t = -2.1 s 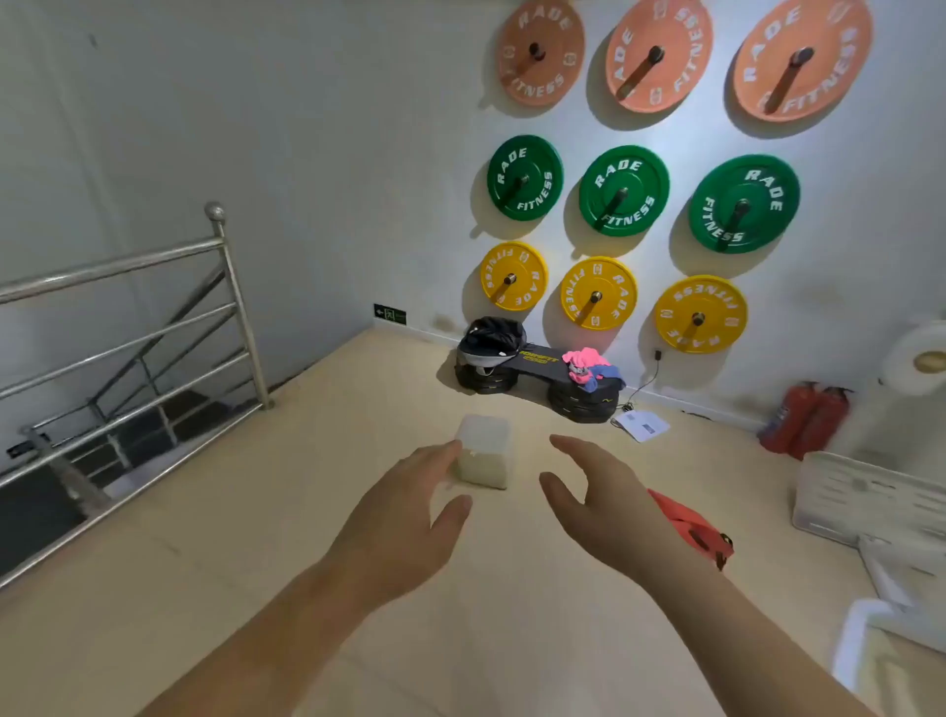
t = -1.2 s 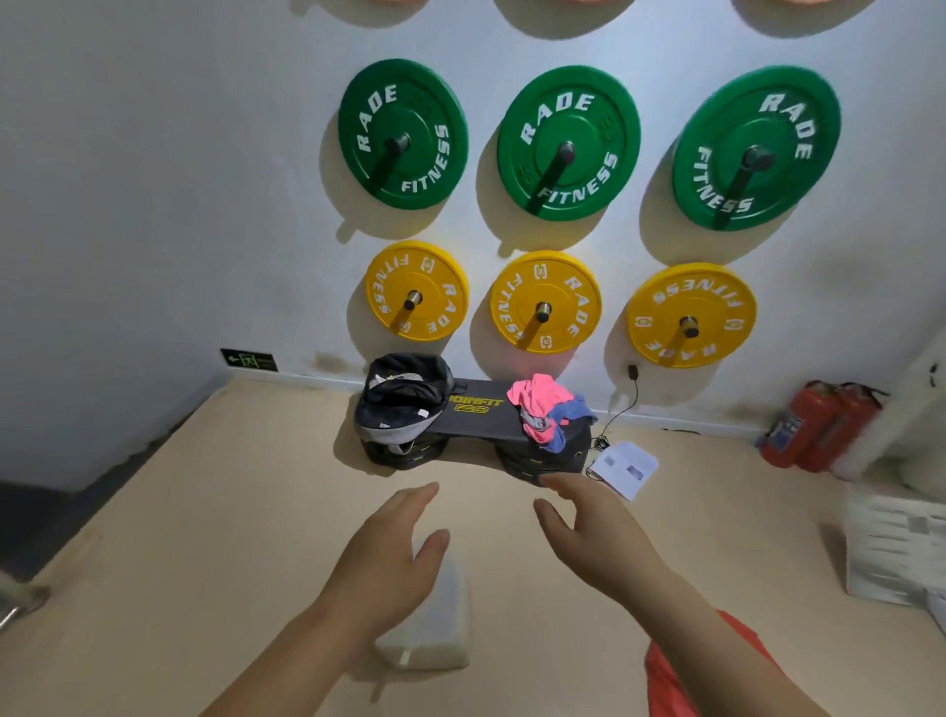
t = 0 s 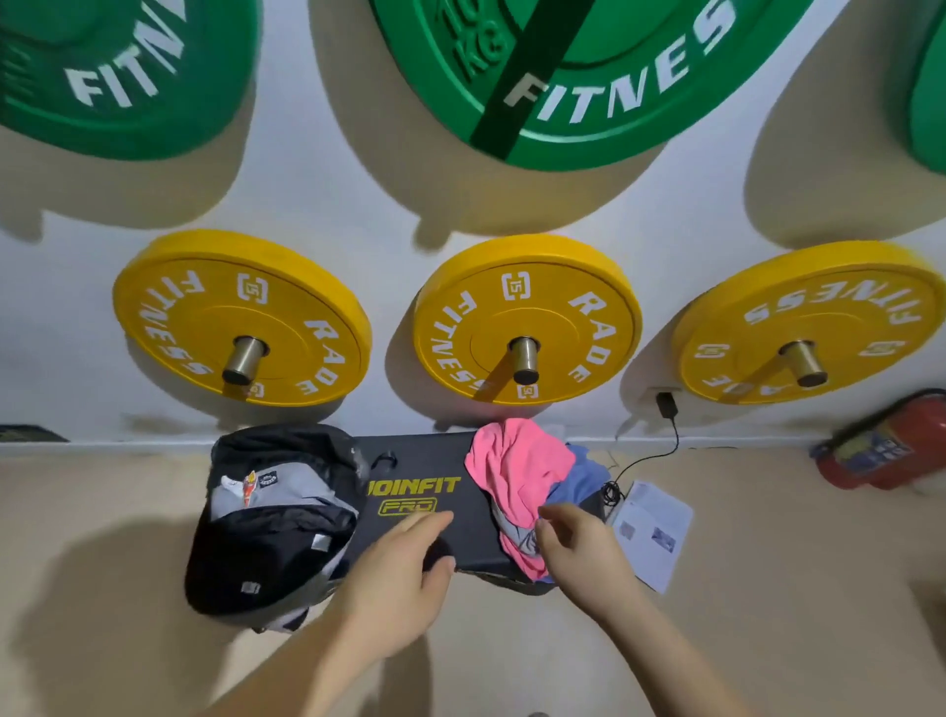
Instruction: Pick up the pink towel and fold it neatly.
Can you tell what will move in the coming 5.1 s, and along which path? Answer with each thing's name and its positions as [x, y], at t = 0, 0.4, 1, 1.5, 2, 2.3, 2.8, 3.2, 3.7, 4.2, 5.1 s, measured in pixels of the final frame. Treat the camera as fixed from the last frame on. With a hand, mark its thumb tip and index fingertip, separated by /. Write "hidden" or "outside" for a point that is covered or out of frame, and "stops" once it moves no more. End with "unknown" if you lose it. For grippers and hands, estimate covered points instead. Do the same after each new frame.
pink towel: [517, 464] [517, 464] [504, 470] [451, 479] [424, 544] [421, 549] [403, 569] [428, 547] [426, 545] [403, 561] [406, 569]
left hand: [446, 557]/[451, 512] [423, 517]/[427, 493] [435, 531]/[443, 508] [428, 537]/[419, 504] [360, 550]/[367, 549] [364, 536]/[367, 541] [393, 538]/[396, 542] [366, 541]/[376, 540] [360, 522]/[354, 538] [393, 554]/[405, 547] [395, 538]/[405, 537]
right hand: [542, 526]/[532, 515] [512, 495]/[514, 495] [522, 486]/[517, 507] [417, 503]/[408, 506] [458, 504]/[460, 516] [426, 535]/[438, 531] [393, 543]/[396, 550] [451, 522]/[452, 535] [476, 517]/[478, 519] [412, 534]/[409, 527] [396, 543]/[391, 543]

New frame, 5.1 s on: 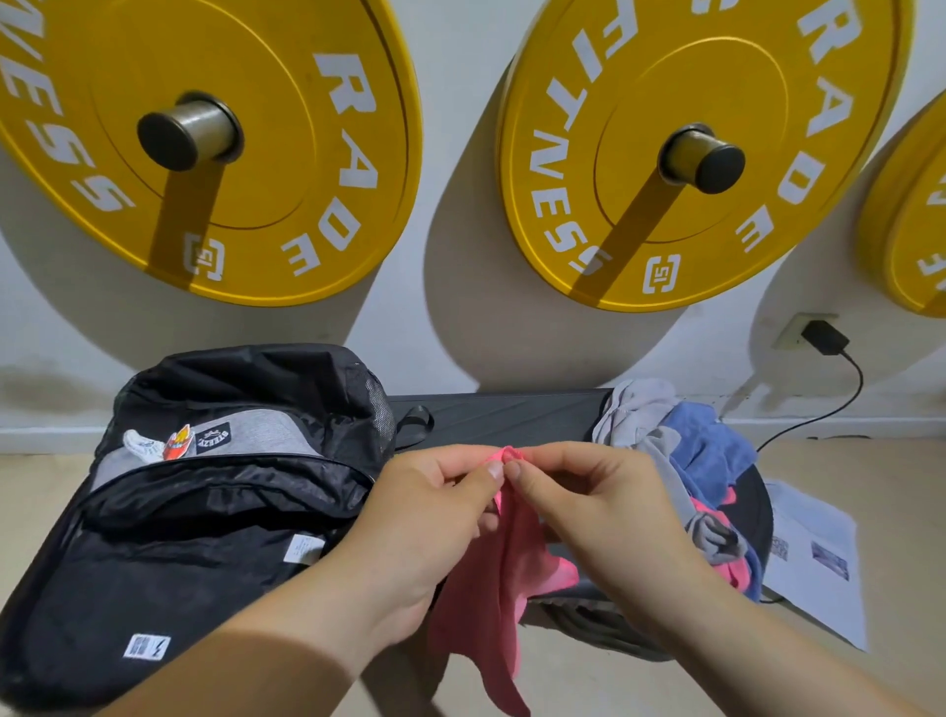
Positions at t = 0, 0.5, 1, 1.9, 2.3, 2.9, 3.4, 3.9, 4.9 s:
pink towel: [492, 577] [496, 578] [486, 593] [515, 577] [503, 530] [522, 579] [528, 386] [493, 530] [496, 545]
left hand: [500, 466]/[527, 460] [496, 460]/[522, 464] [496, 473]/[517, 467] [430, 406]/[449, 410] [375, 409]/[395, 415] [382, 443]/[401, 442] [377, 368]/[393, 360] [368, 554]/[373, 574] [394, 490]/[410, 486]
right hand: [511, 466]/[501, 464] [513, 476]/[493, 468] [537, 508]/[475, 487] [530, 575]/[585, 547] [623, 511]/[647, 514] [682, 445]/[679, 466] [671, 342]/[665, 344] [620, 576]/[625, 584] [593, 501]/[590, 507]

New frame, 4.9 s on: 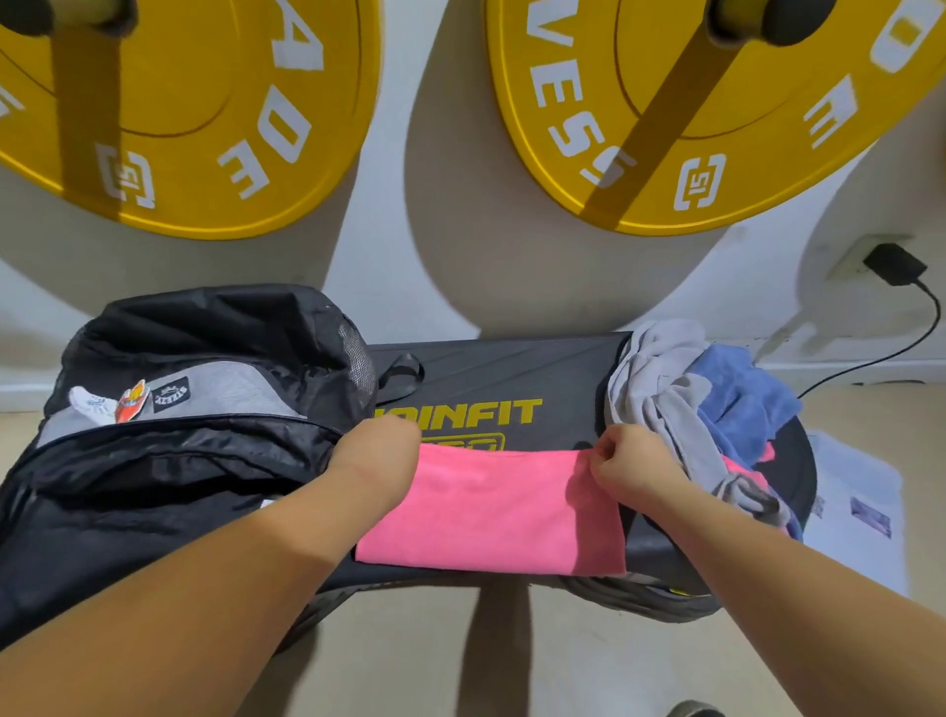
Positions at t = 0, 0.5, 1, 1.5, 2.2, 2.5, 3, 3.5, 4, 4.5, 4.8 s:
pink towel: [492, 510] [493, 519] [515, 452] [511, 461] [479, 452] [477, 447] [474, 447] [474, 452] [473, 447] [472, 461] [474, 457]
left hand: [374, 450]/[393, 445] [393, 472]/[409, 457] [470, 347]/[455, 316] [478, 456]/[452, 419] [454, 570]/[457, 542] [449, 539]/[446, 535] [437, 541]/[442, 538] [426, 521]/[425, 522] [447, 546]/[452, 518] [427, 528]/[429, 524] [418, 542]/[429, 541]
right hand: [606, 459]/[602, 466] [551, 463]/[573, 468] [576, 460]/[591, 462] [567, 473]/[589, 495] [504, 563]/[526, 545] [497, 576]/[515, 527] [519, 517]/[543, 518] [521, 516]/[531, 512] [515, 525]/[519, 523] [521, 521]/[526, 523] [511, 522]/[500, 512]

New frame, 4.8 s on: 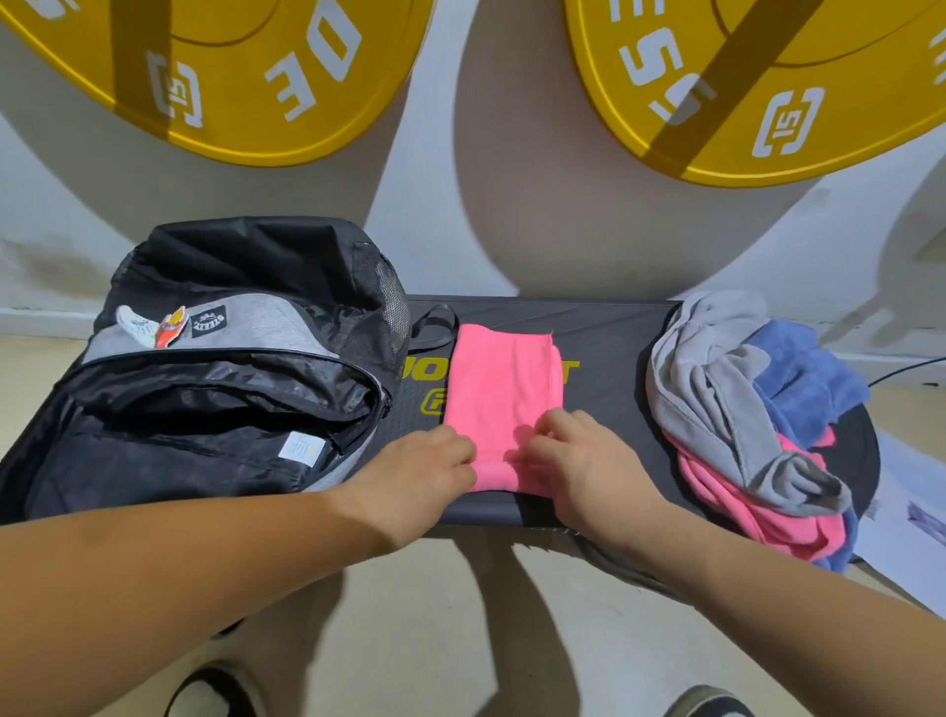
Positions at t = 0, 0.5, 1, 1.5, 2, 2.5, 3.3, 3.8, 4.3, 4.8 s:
pink towel: [504, 409] [502, 407] [500, 409] [501, 406] [498, 420] [496, 429] stops
left hand: [440, 488]/[452, 488] [454, 484]/[457, 482] [453, 452]/[453, 452] [452, 469]/[459, 456] [443, 467]/[461, 466] [444, 464]/[460, 455] [456, 467]/[478, 433] [455, 462]/[471, 453] [456, 425]/[471, 405] [462, 432]/[474, 415]
right hand: [538, 479]/[527, 467] [549, 508]/[535, 484] [538, 456]/[545, 455] [544, 477]/[555, 472] [551, 450]/[546, 449] [546, 457]/[534, 446] [537, 463]/[523, 426] [542, 430]/[550, 423] [526, 423]/[528, 412] [527, 433]/[534, 430]

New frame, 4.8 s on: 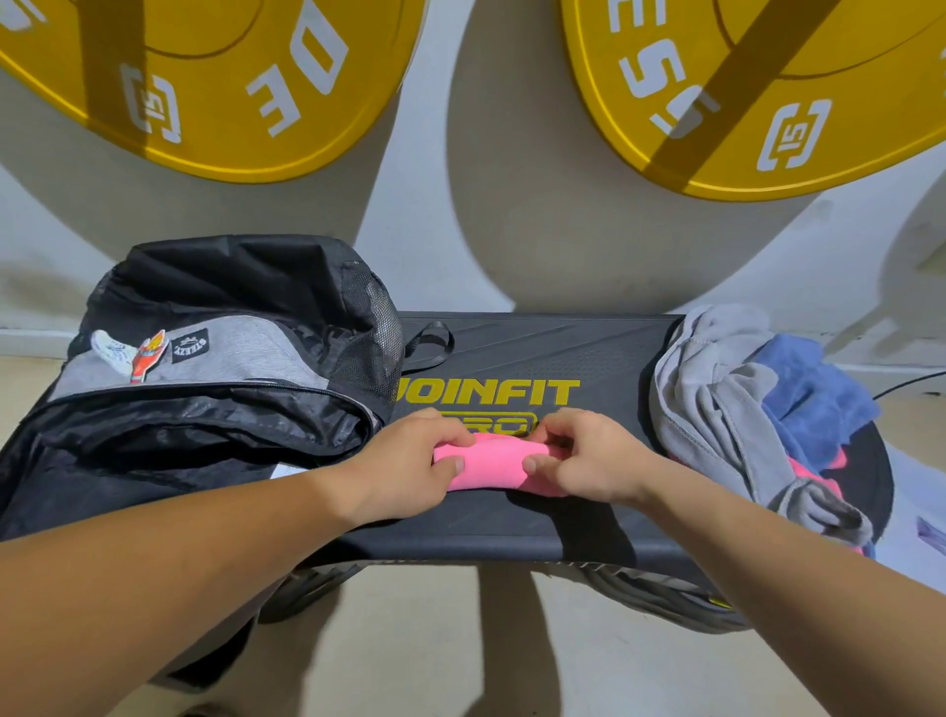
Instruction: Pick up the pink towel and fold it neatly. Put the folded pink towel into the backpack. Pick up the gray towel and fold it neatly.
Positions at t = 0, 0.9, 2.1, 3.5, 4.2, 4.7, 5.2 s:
pink towel: [494, 463] [338, 523] [223, 498] [327, 446] [318, 453] stops
gray towel: [723, 414] [723, 414] [723, 414] [723, 414] [723, 414] [756, 404] [810, 401]
black and gray backpack: [204, 411] [204, 411] [222, 444] [235, 443] [226, 405] stops
left hand: [459, 461]/[472, 441] [313, 565]/[284, 522] [156, 559]/[162, 530] [295, 456]/[278, 435] [599, 437]/[606, 438] [649, 493]/[657, 499] [613, 387]/[600, 313]
right hand: [528, 461]/[535, 457] [344, 433]/[370, 434] [334, 390]/[333, 385] [307, 380]/[321, 353] [606, 398]/[600, 375] [773, 424]/[773, 438] [673, 272]/[695, 296]

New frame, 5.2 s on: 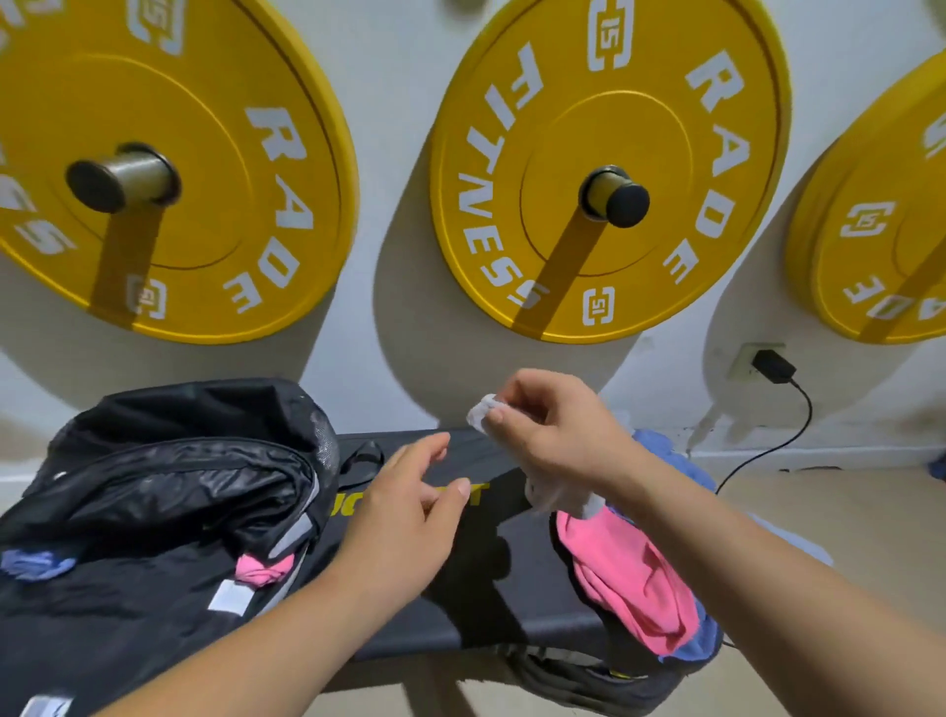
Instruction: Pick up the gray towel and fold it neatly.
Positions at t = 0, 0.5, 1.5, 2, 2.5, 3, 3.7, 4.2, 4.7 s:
gray towel: [554, 480] [481, 554] [461, 586] [444, 616] [451, 591] [453, 561] [415, 631] [410, 638] [402, 621]
left hand: [468, 483]/[459, 434] [343, 442]/[345, 458] [360, 615]/[330, 604] [360, 558]/[337, 583] [363, 611]/[322, 610] [321, 471]/[308, 499] [390, 514]/[397, 520] [393, 522]/[412, 516] [375, 504]/[378, 516]
right hand: [493, 408]/[507, 422] [438, 368]/[457, 400] [593, 425]/[593, 467] [469, 477]/[492, 529] [500, 446]/[516, 495] [585, 419]/[569, 447] [399, 506]/[383, 503] [403, 509]/[402, 527] [412, 521]/[400, 498]

